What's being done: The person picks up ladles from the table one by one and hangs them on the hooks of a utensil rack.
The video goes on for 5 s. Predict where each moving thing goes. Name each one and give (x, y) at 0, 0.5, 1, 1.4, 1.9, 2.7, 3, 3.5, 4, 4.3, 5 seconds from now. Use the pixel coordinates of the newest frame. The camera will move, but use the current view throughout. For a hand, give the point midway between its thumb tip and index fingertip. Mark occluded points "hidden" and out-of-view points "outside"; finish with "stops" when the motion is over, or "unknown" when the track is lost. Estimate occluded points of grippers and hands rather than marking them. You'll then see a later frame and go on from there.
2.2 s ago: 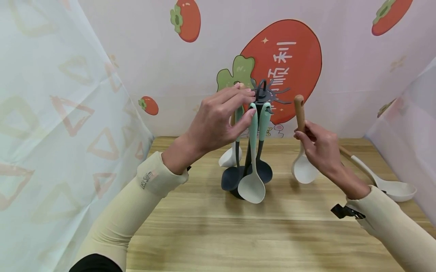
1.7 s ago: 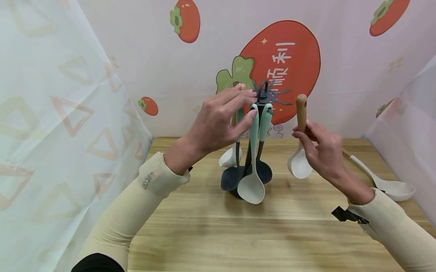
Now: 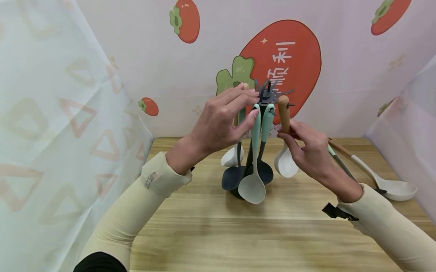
white ladle with wooden handle: (285, 141) (280, 138) (277, 139) (272, 138) (269, 139) (270, 140) (271, 140) (271, 141) (270, 142) (269, 142) (266, 142)
left hand: (255, 106) (254, 103) (254, 105) (254, 104) (257, 107) (265, 110) (268, 110) (270, 110) (266, 110) (264, 109) (260, 106)
right hand: (276, 130) (273, 128) (270, 128) (268, 128) (266, 128) (267, 129) (268, 129) (267, 130) (266, 133) (266, 136) (273, 139)

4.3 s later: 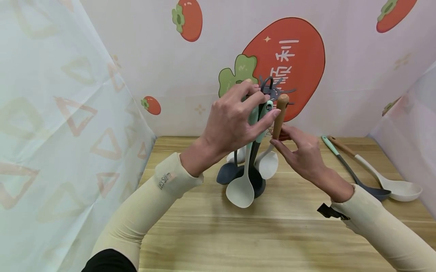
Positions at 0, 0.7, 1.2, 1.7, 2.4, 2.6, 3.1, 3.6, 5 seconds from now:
dark ladle with mint handle: (349, 169) (349, 169) (349, 169) (349, 169) (349, 169) (349, 169) (349, 169) (349, 169) (340, 159)
right hand: (270, 135) (277, 138) (292, 133) (313, 130) (332, 132) (334, 136) (334, 142) (332, 144) (335, 149)

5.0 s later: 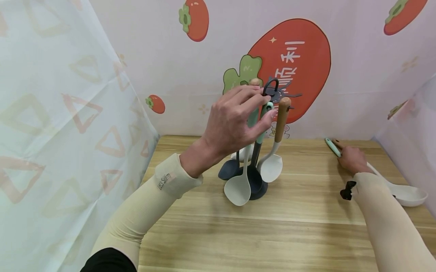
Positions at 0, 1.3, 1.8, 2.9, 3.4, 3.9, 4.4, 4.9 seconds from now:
dark ladle with mint handle: (345, 161) (348, 162) (355, 164) (360, 166) (354, 161) (344, 156) (336, 152) (330, 149)
right hand: (339, 151) (339, 157) (343, 153) (349, 152) (344, 146) (336, 141) (331, 139) (326, 137)

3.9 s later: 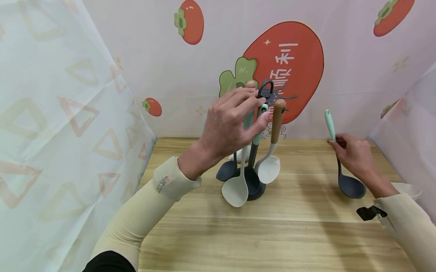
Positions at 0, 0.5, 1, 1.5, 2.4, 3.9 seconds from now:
dark ladle with mint handle: (338, 155) (331, 151) (325, 147) (319, 144) (311, 138) (300, 137)
left hand: (264, 107) (261, 106) (258, 104) (254, 104) (253, 104) (256, 105)
right hand: (331, 141) (325, 138) (320, 136) (314, 133) (306, 129) (292, 128)

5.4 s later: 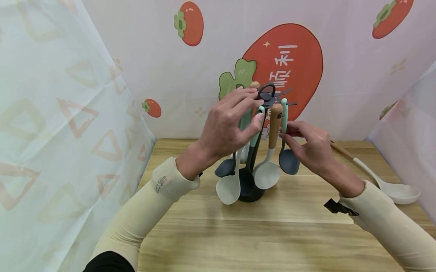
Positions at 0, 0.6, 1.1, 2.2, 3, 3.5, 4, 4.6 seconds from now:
dark ladle with mint handle: (283, 138) (281, 138) (278, 137) (276, 137) (273, 138) stops
right hand: (279, 132) (277, 130) (276, 130) (272, 132) (290, 129) (307, 128) (325, 129) (343, 137)

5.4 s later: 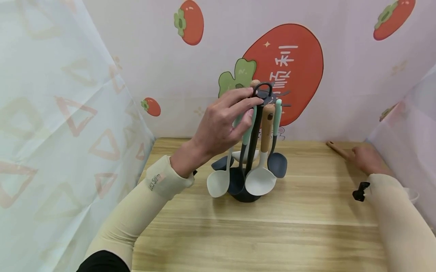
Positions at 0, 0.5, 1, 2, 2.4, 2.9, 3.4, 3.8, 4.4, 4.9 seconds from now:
white ladle with wooden handle: (367, 168) (366, 168) (364, 167) (364, 166) (358, 161) (349, 154) (341, 146) (336, 142) (326, 135) (318, 130)
left hand: (253, 105) (251, 105) (249, 105) (248, 104) (247, 104) stops

